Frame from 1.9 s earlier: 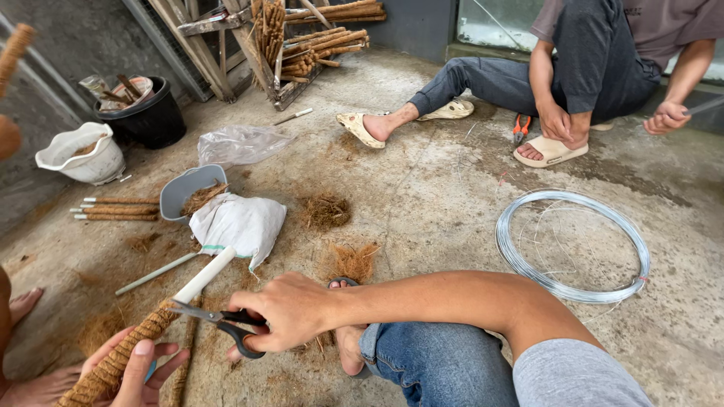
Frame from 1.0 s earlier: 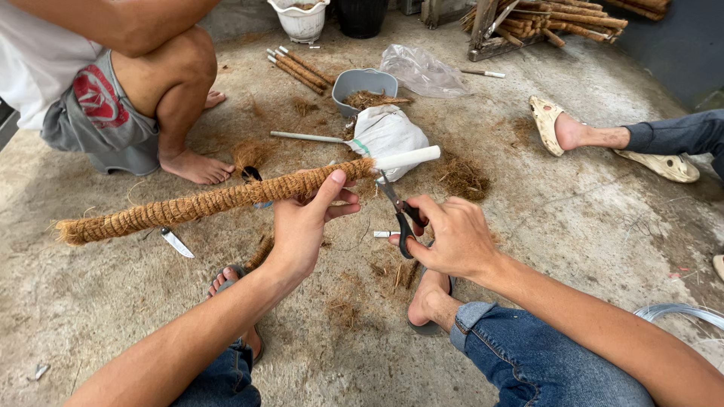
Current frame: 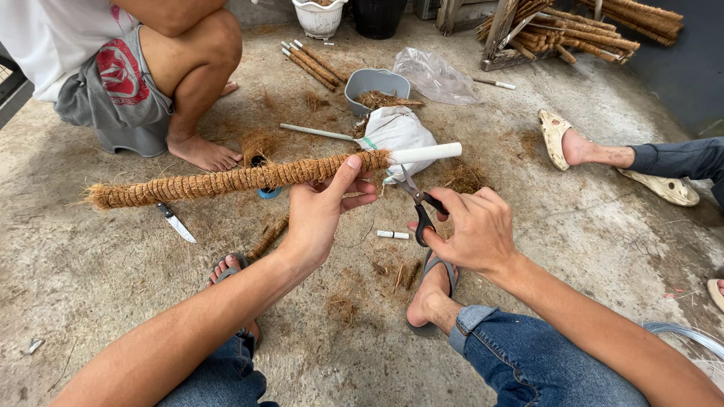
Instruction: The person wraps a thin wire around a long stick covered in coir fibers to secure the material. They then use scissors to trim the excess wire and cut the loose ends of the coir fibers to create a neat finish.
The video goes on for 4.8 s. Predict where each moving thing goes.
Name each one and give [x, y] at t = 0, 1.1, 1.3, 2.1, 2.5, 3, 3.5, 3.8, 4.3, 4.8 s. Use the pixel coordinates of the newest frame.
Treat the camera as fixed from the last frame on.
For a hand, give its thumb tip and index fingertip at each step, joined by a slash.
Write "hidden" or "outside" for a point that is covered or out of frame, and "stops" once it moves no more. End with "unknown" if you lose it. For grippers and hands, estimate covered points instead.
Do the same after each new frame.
coir-wrapped white pole: [275, 176] [277, 190] [275, 193] [295, 170] [291, 177] [305, 180] [267, 191] [271, 192] [271, 201] [261, 235]
black-handled scissors: [417, 200] [429, 194] [426, 198] [421, 212] [419, 216] [427, 200] [414, 244] [444, 198] [470, 232] [408, 287]
left hand: [352, 161]/[363, 165] [376, 180]/[375, 174] [377, 181]/[373, 169] [344, 154]/[364, 167] [346, 161]/[361, 163] [358, 169]/[374, 170] [357, 182]/[354, 163] [368, 202]/[366, 183] [353, 225]/[354, 206] [326, 241]/[326, 236]
right hand: [423, 228]/[431, 195] [431, 218]/[437, 195] [426, 227]/[439, 201] [423, 241]/[430, 211] [429, 238]/[409, 236] [464, 203]/[413, 230] [413, 270]/[408, 252] [429, 226]/[432, 206] [456, 267]/[458, 249] [402, 321]/[409, 295]

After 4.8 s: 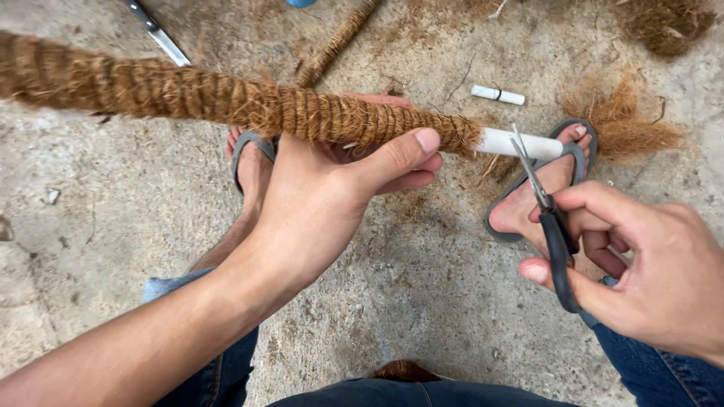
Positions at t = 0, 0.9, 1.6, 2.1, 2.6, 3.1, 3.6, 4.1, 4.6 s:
coir-wrapped white pole: [266, 107] [304, 146] [306, 154] [309, 171] [321, 174] [320, 187] [262, 178] [276, 173] [287, 161]
black-handled scissors: [547, 213] [535, 219] [547, 201] [558, 217] [556, 214] [545, 215] [534, 213] [559, 205] [621, 129]
left hand: [423, 136]/[415, 110] [454, 172]/[438, 137] [462, 186]/[448, 144] [461, 184]/[451, 136] [469, 193]/[464, 142] [467, 205]/[465, 152] [472, 171]/[452, 122] [521, 164]/[491, 107] [598, 162]/[588, 84]
right hand: [524, 271]/[542, 223] [516, 277]/[527, 235] [534, 256]/[542, 231] [540, 268]/[552, 235] [537, 262]/[551, 231] [525, 271]/[545, 224] [530, 272]/[539, 226] [551, 266]/[574, 197] [600, 207]/[604, 170]

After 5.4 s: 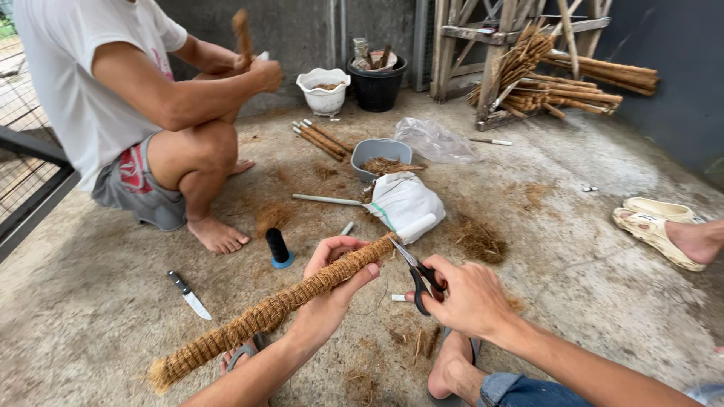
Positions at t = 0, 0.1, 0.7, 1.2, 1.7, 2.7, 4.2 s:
coir-wrapped white pole: [288, 300] [293, 296] [302, 280] [337, 186] [315, 204] [302, 217] [305, 224]
black-handled scissors: [415, 269] [420, 263] [420, 262] [404, 287] [409, 282] [405, 279] [397, 276]
left hand: [375, 267]/[363, 245] [374, 269]/[361, 248] [371, 275]/[367, 252] [358, 259]/[357, 248] [358, 257]/[344, 245] [369, 266]/[357, 260] [375, 274]/[361, 266]
right hand: [414, 292]/[425, 274] [420, 283]/[423, 270] [418, 287]/[423, 265] [405, 314]/[412, 294] [394, 312]/[417, 291] [394, 307]/[407, 292] [388, 310]/[398, 292]

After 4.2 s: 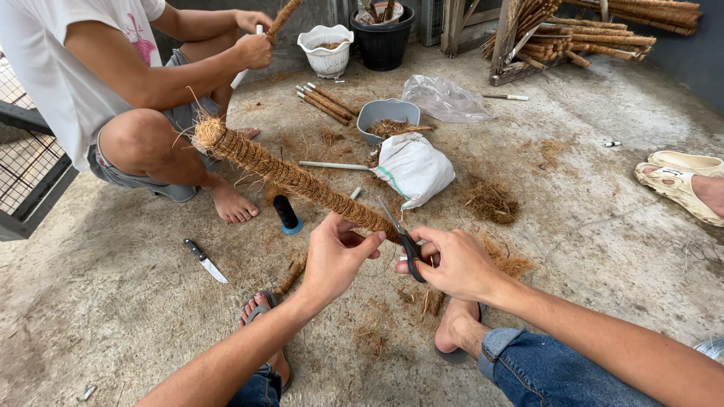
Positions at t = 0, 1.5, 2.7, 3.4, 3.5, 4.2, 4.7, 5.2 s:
coir-wrapped white pole: [308, 185] [300, 227] [303, 250] [316, 257] [311, 235] [322, 218] [328, 226] [362, 220]
black-handled scissors: [404, 236] [417, 238] [417, 238] [422, 229] [420, 233] [411, 248] stops
left hand: [381, 235]/[367, 228] [373, 228]/[365, 213] [367, 223]/[361, 210] [381, 235]/[376, 217] [378, 235]/[377, 217] [383, 250]/[377, 241] [369, 259]/[358, 241] [389, 243]/[372, 217]
right hand: [395, 270]/[405, 252] [407, 273]/[428, 253] [408, 271]/[429, 254] [414, 258]/[428, 246] [410, 260]/[424, 242] [408, 281]/[420, 257] [419, 284]/[420, 265] [422, 272]/[419, 244]

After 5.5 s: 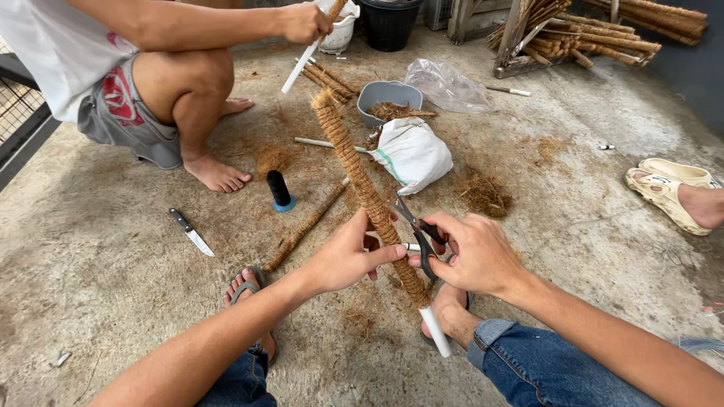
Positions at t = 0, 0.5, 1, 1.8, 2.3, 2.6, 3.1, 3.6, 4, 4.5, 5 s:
coir-wrapped white pole: [379, 217] [368, 190] [357, 181] [360, 189] [333, 179] [333, 189] [326, 188] [330, 206] [331, 218] [325, 202] [320, 198]
black-handled scissors: [417, 227] [409, 227] [394, 233] [407, 219] [396, 237] [393, 231] [400, 230] [386, 239] [385, 238] [385, 236] [393, 225]
left hand: [404, 248]/[392, 217] [402, 235]/[373, 212] [387, 231]/[366, 204] [391, 237]/[369, 214] [380, 219]/[351, 209] [382, 225]/[365, 225] [381, 220]/[372, 215] [371, 212]/[351, 195] [367, 209]/[354, 197] [372, 216]/[358, 188] [377, 214]/[358, 191]
right hand: [425, 259]/[426, 228] [396, 256]/[409, 232] [385, 265]/[390, 255] [398, 247]/[401, 243] [386, 270]/[405, 252] [384, 263]/[399, 253] [392, 263]/[405, 250] [375, 276]/[394, 252] [378, 274]/[392, 253] [377, 274]/[396, 253] [382, 260]/[398, 237]

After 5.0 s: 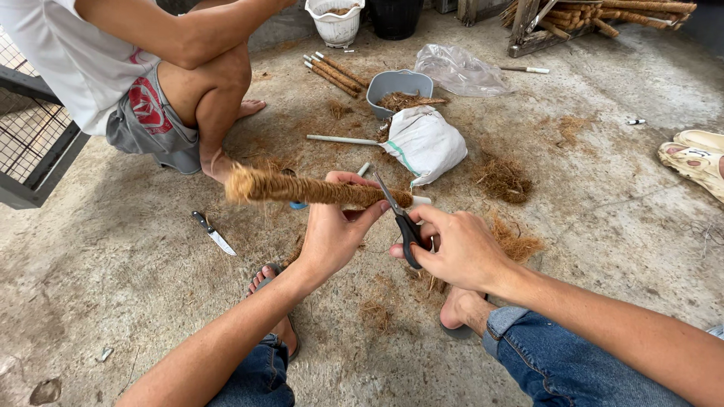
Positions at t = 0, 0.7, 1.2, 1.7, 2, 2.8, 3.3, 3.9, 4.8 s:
coir-wrapped white pole: [328, 193] [333, 192] [336, 184] [348, 194] [347, 191] [363, 185] [401, 235] [408, 250] [410, 254]
black-handled scissors: [402, 217] [394, 215] [395, 218] [392, 228] [400, 216] [402, 216] [431, 190] stops
left hand: [385, 206]/[365, 185] [389, 209]/[374, 190] [387, 212]/[381, 206] [387, 218]/[382, 199] [389, 218]/[378, 201] [397, 224]/[377, 202] [416, 268]/[414, 236] [420, 281]/[416, 252] [413, 265]/[428, 263]
right hand: [391, 252]/[407, 229] [385, 253]/[400, 230] [386, 253]/[395, 226] [385, 266]/[402, 239] [393, 253]/[403, 232] [393, 254]/[407, 221] [425, 226]/[444, 190] [436, 220]/[449, 192] [427, 225]/[436, 191]

